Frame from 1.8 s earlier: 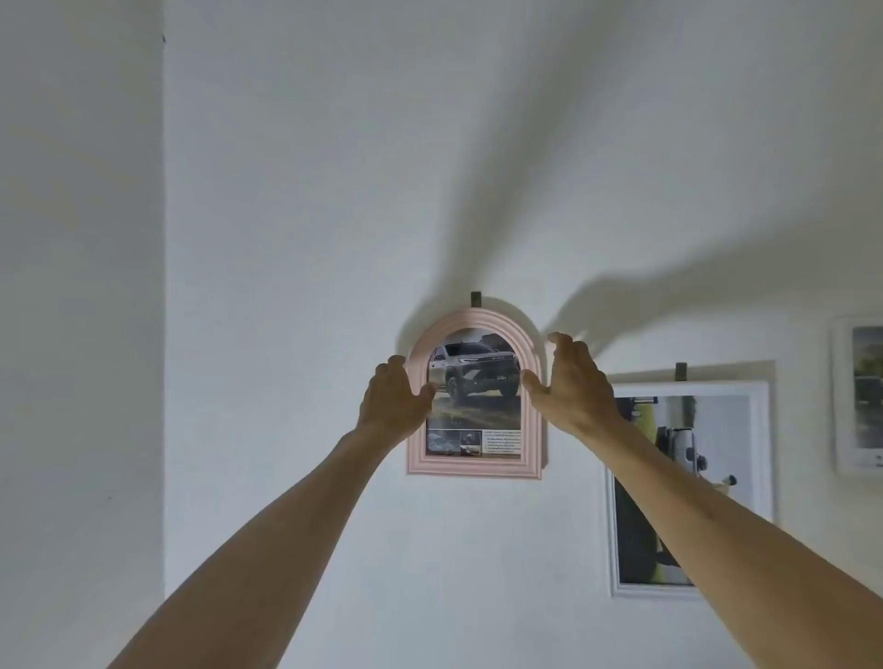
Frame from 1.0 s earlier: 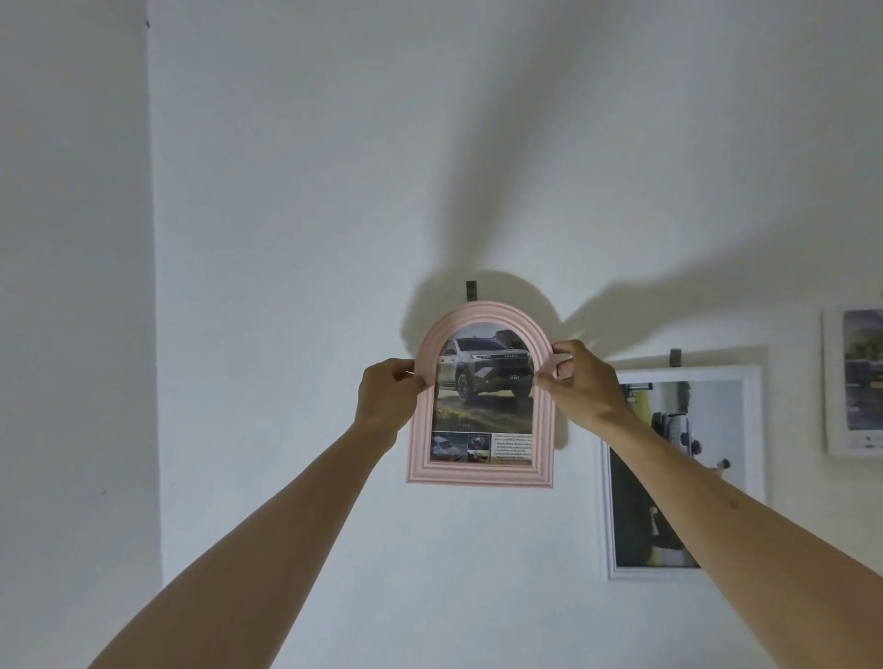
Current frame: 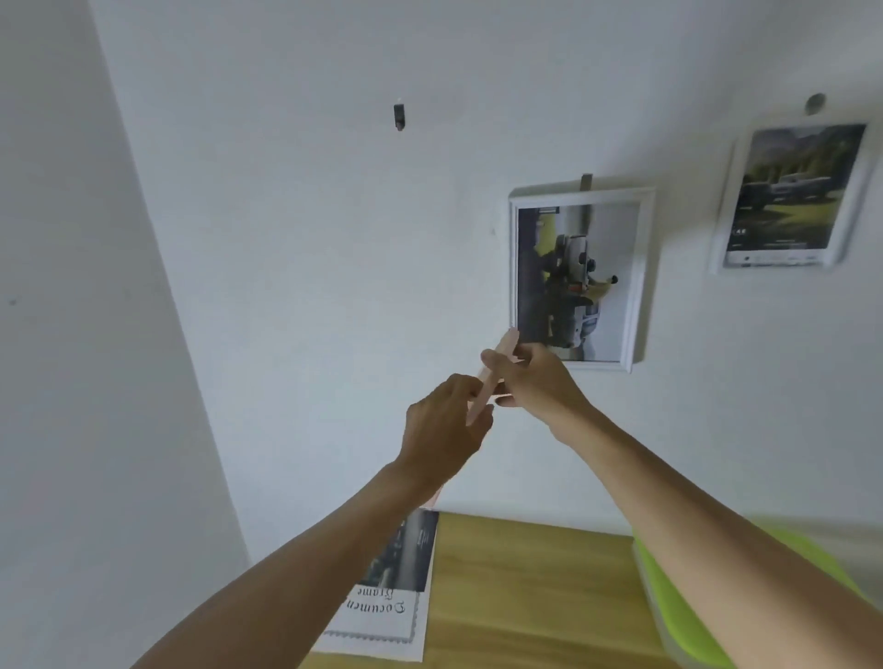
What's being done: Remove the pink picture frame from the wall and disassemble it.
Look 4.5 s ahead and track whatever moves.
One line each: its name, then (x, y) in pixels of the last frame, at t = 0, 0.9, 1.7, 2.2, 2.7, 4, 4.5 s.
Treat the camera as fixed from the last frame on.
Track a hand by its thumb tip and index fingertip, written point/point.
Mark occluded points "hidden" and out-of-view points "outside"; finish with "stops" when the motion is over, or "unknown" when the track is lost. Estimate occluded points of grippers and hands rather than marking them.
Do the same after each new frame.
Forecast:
pink arched picture frame: (483, 393) (482, 570) (460, 584) (460, 606) (499, 633) (486, 647) (486, 647)
stained brown arched backing board: hidden (482, 570) (459, 581) (458, 602) (499, 627) (558, 630) (608, 645)
left hand: (487, 400)/(480, 393) (432, 545)/(434, 501) (416, 562)/(432, 524) (409, 587)/(412, 564) (456, 621)/(459, 600) (519, 624)/(516, 603) (574, 664)/(563, 644)
right hand: (487, 351)/(493, 358) (545, 508)/(534, 471) (490, 508)/(492, 504) (491, 559)/(508, 580) (542, 623)/(545, 632) (592, 627)/(606, 624) (638, 664)/(656, 645)

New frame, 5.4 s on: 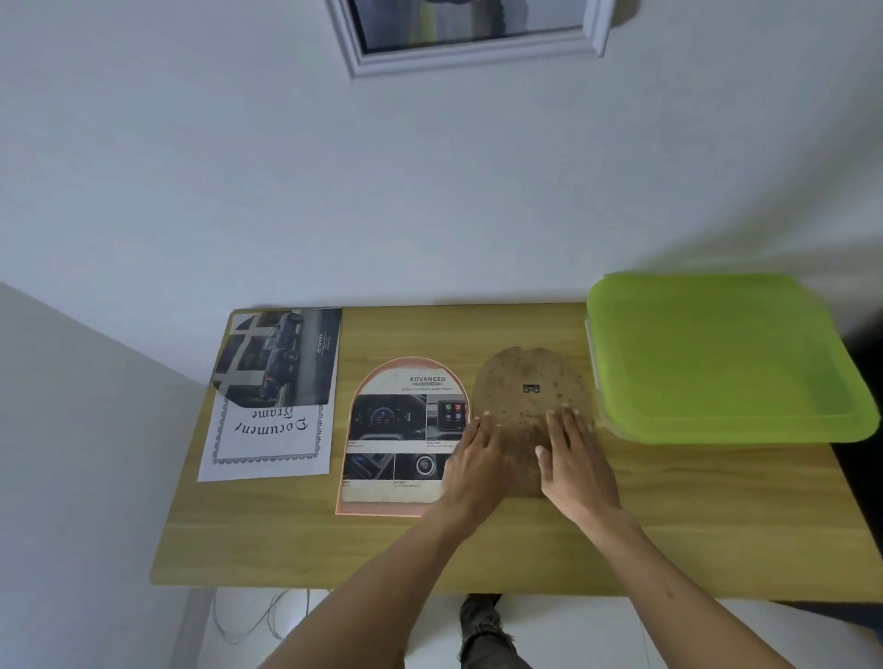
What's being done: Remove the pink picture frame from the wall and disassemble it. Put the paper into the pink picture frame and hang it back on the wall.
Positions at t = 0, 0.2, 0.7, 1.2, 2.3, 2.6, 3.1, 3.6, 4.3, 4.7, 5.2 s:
arched car brochure cutout with ADVANCED text: (404, 437) (404, 437) (420, 445) (430, 437) (670, 518) (664, 514) (662, 514) (681, 503) stops
arched black pickup truck picture: (279, 357) (279, 357) (279, 357) (279, 357) (279, 357) (279, 357) (279, 357) (279, 357) (279, 357) (285, 369) (245, 331)
left hand: (504, 456)/(497, 419) (425, 439)/(406, 402) (394, 479)/(355, 425) (370, 453)/(351, 425) (615, 522)/(619, 519) (642, 559)/(636, 505) (642, 546)/(631, 506) (442, 463)/(431, 440) (255, 409)/(245, 375) (256, 422)/(254, 412) (216, 352)/(202, 329)
right hand: (542, 450)/(556, 416) (482, 447)/(485, 420) (420, 439)/(451, 415) (438, 437)/(456, 413) (725, 515)/(732, 486) (709, 534)/(716, 495) (698, 529)/(703, 496) (504, 455)/(508, 430) (283, 404)/(288, 369) (283, 411)/(286, 394) (269, 355)/(257, 344)

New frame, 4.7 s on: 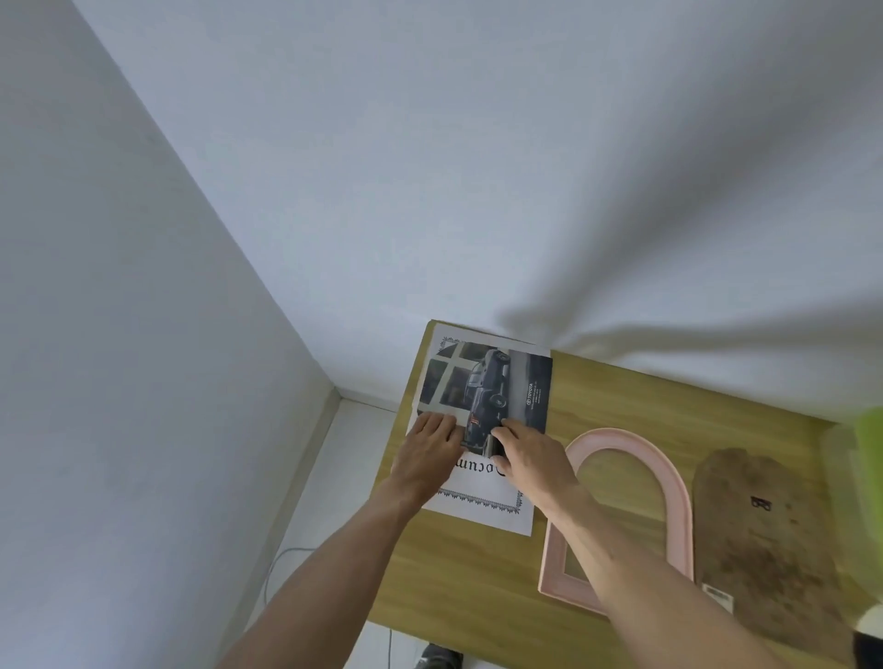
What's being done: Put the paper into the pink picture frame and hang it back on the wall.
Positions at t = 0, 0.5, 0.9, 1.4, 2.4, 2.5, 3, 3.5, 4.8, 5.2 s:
stained brown arched backing board: (766, 546) (766, 546) (766, 546) (766, 546) (766, 546) (766, 546) (766, 546) (767, 548) (764, 560) (772, 565)
arched black pickup truck picture: (483, 400) (492, 365) (584, 366) (651, 494) (644, 538) (645, 537) (676, 553) stops
left hand: (456, 453)/(454, 442) (480, 386)/(460, 354) (528, 357)/(511, 339) (580, 480)/(581, 454) (578, 509)/(565, 466) (577, 507)/(566, 467) (625, 506)/(611, 476) (777, 587)/(733, 547) (764, 596)/(737, 566) (752, 566)/(718, 527)
right hand: (497, 455)/(496, 434) (535, 404)/(528, 390) (661, 383)/(675, 346) (713, 512)/(727, 477) (679, 554)/(688, 520) (678, 553)/(687, 519) (723, 553)/(730, 524) (827, 606)/(847, 576) (829, 622)/(859, 612) (829, 612)/(850, 599)

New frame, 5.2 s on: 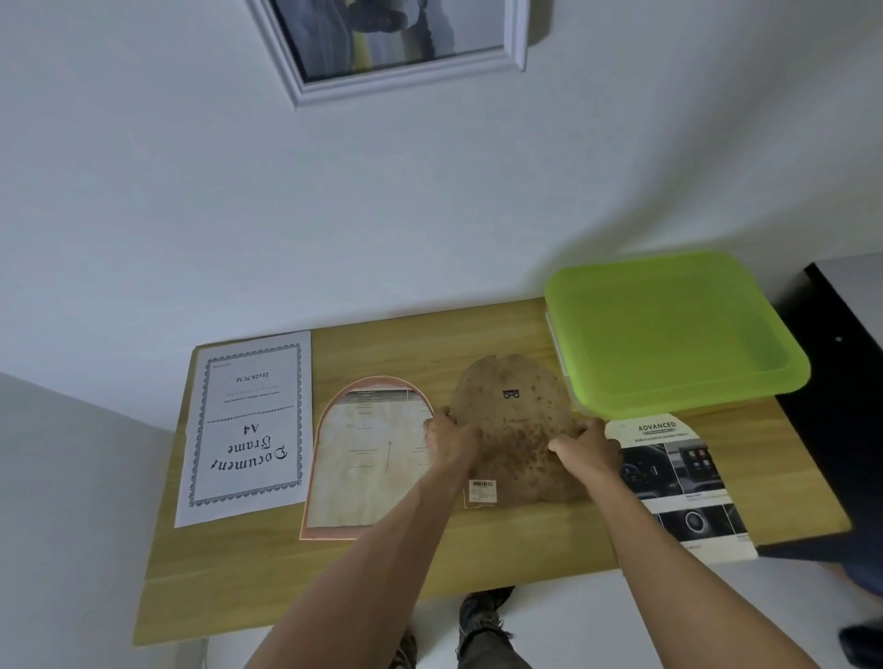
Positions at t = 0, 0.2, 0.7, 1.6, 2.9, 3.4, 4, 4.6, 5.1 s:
stained brown arched backing board: (517, 430) (501, 427) (390, 436) (372, 468) (375, 466) (374, 471) (379, 472) stops
left hand: (475, 438)/(462, 419) (451, 433)/(448, 394) (342, 463)/(339, 397) (316, 479)/(319, 461) (334, 493)/(355, 400) (346, 504)/(351, 404) (353, 467)/(364, 393) (345, 500)/(365, 398) (341, 442)/(340, 405)
right hand: (553, 447)/(578, 429) (537, 447)/(562, 433) (427, 468)/(458, 421) (412, 501)/(440, 454) (409, 494)/(388, 403) (408, 505)/(409, 399) (412, 500)/(409, 399) (410, 500)/(396, 397) (415, 465)/(448, 433)

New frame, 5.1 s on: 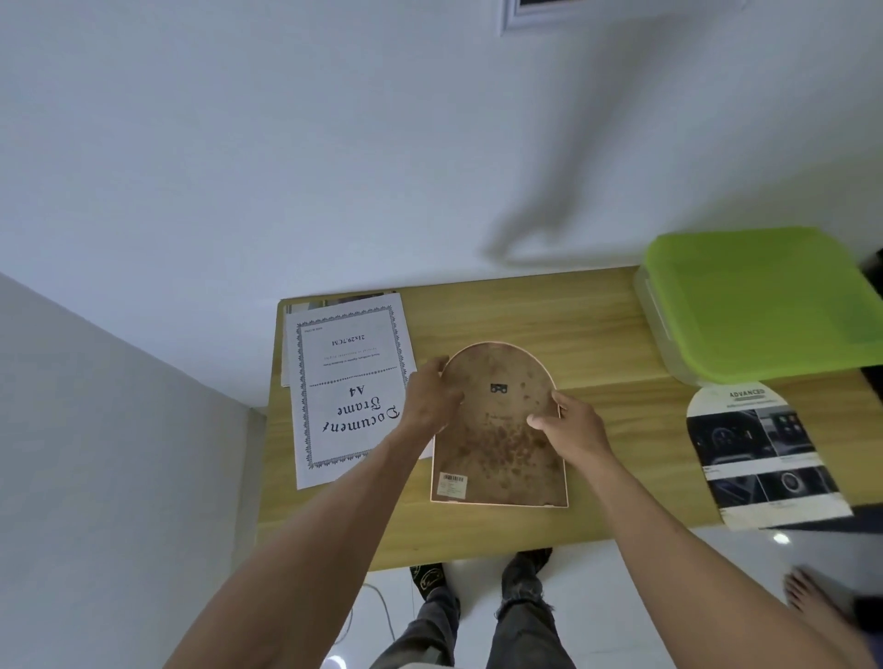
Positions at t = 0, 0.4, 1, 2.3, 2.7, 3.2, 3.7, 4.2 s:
pink arched picture frame: (498, 428) (534, 372) (654, 261) hidden hidden outside outside outside
stained brown arched backing board: (498, 428) (534, 373) hidden hidden hidden hidden hidden hidden
left hand: (457, 395)/(448, 360) (493, 349)/(487, 335) (667, 316)/(652, 290) unknown
right hand: (531, 419)/(554, 392) (567, 361)/(589, 326) (669, 245)/(659, 275) unknown

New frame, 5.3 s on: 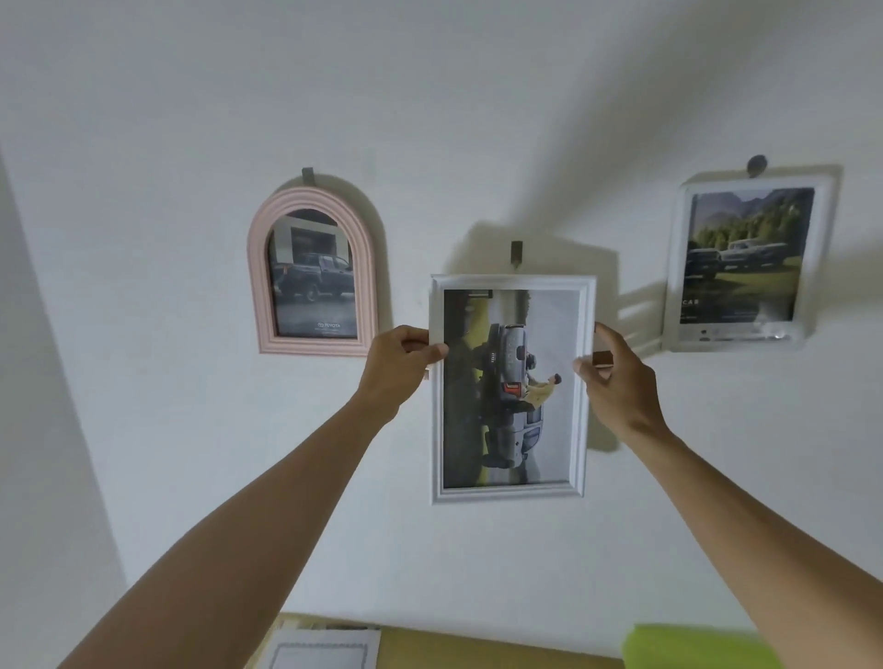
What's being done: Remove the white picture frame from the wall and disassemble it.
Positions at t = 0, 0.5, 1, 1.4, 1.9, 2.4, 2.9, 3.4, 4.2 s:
white rectangular picture frame: (510, 388) (420, 579) outside outside outside outside outside stops
left hand: (447, 345)/(435, 342) (410, 517)/(395, 514) (460, 661)/(453, 627) (380, 637)/(365, 581) outside/(379, 655) outside outside outside outside
right hand: (579, 359)/(592, 326) (483, 507)/(497, 487) (471, 570)/(452, 563) (494, 616)/(481, 612) outside outside outside outside outside

